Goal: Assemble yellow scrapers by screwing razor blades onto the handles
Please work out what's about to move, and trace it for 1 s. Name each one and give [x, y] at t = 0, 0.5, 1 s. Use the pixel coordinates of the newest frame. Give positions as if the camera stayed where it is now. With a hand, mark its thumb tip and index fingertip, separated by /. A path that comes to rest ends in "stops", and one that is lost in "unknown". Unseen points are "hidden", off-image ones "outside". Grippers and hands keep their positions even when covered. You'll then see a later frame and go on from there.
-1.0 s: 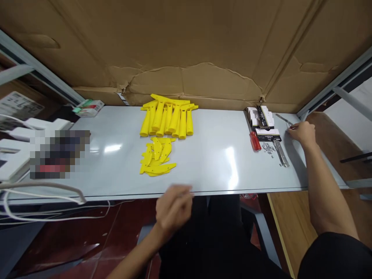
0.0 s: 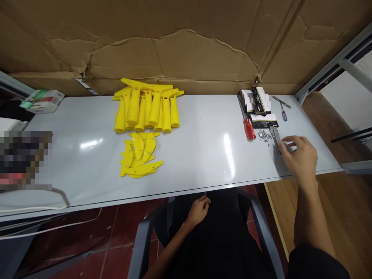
right hand: [281, 144]/[282, 142] [280, 152]/[280, 148] [271, 146]/[271, 144]

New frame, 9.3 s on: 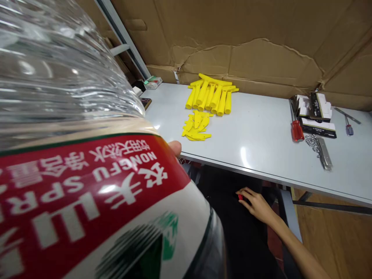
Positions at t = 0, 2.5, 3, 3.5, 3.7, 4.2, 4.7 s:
large plastic water bottle: hidden hidden hidden [228, 195] [220, 191] [226, 191] [226, 192]
red bottle cap: [241, 198] hidden [287, 224] [238, 193] [237, 187] [244, 190] [242, 194]

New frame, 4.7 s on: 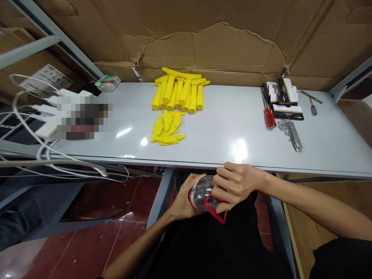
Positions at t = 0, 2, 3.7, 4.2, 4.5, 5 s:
yellow scraper handle: [169, 87] [169, 87] [230, 115] [225, 126] [223, 126] [218, 126]
left hand: [208, 209]/[206, 176] [177, 140]/[182, 138] [213, 114]/[223, 113] [217, 126]/[224, 125] [218, 126]/[221, 121] [210, 122]/[213, 119]

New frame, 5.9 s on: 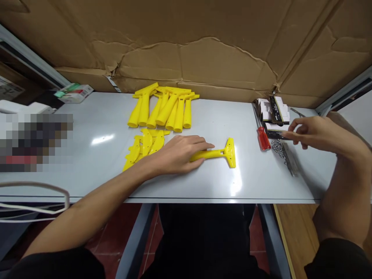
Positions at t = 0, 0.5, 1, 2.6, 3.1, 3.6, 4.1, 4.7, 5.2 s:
yellow scraper handle: [210, 154] [205, 151] [209, 151] [200, 150] [200, 150] [200, 150] [207, 151] [201, 143] [200, 145]
steel razor blade: hidden hidden hidden [218, 155] [211, 149] [214, 153] [236, 141] [230, 139] [228, 140]
left hand: [203, 158]/[212, 149] [197, 150]/[206, 144] [210, 155]/[215, 142] [189, 147]/[195, 149] [183, 142]/[192, 143] [193, 147]/[199, 147] [214, 153]/[218, 137] [203, 144]/[215, 134] [205, 146]/[216, 138]

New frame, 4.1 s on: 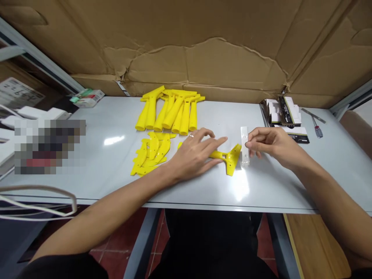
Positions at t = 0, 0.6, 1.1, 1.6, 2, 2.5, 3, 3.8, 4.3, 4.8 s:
yellow scraper handle: [214, 155] [208, 146] [207, 149] [209, 146] [208, 145] [206, 148] [208, 150] [222, 136] [224, 172] [222, 174]
steel razor blade: [245, 145] [239, 143] [236, 143] [245, 138] [246, 138] [239, 143] [237, 145] [261, 128] [237, 139] [233, 143]
left hand: [221, 156]/[226, 140] [211, 148]/[223, 137] [213, 150]/[224, 142] [214, 149]/[223, 140] [215, 149]/[222, 139] [216, 150]/[223, 142] [213, 152]/[224, 146] [198, 130]/[203, 126] [178, 112]/[183, 117] [198, 131]/[200, 133]
right hand: [243, 148]/[245, 146] [238, 144]/[239, 141] [234, 146]/[237, 138] [245, 139]/[246, 133] [243, 141]/[250, 136] [236, 144]/[242, 137] [233, 144]/[235, 143] [255, 125]/[258, 130] [235, 141]/[241, 131] [234, 144]/[235, 143]

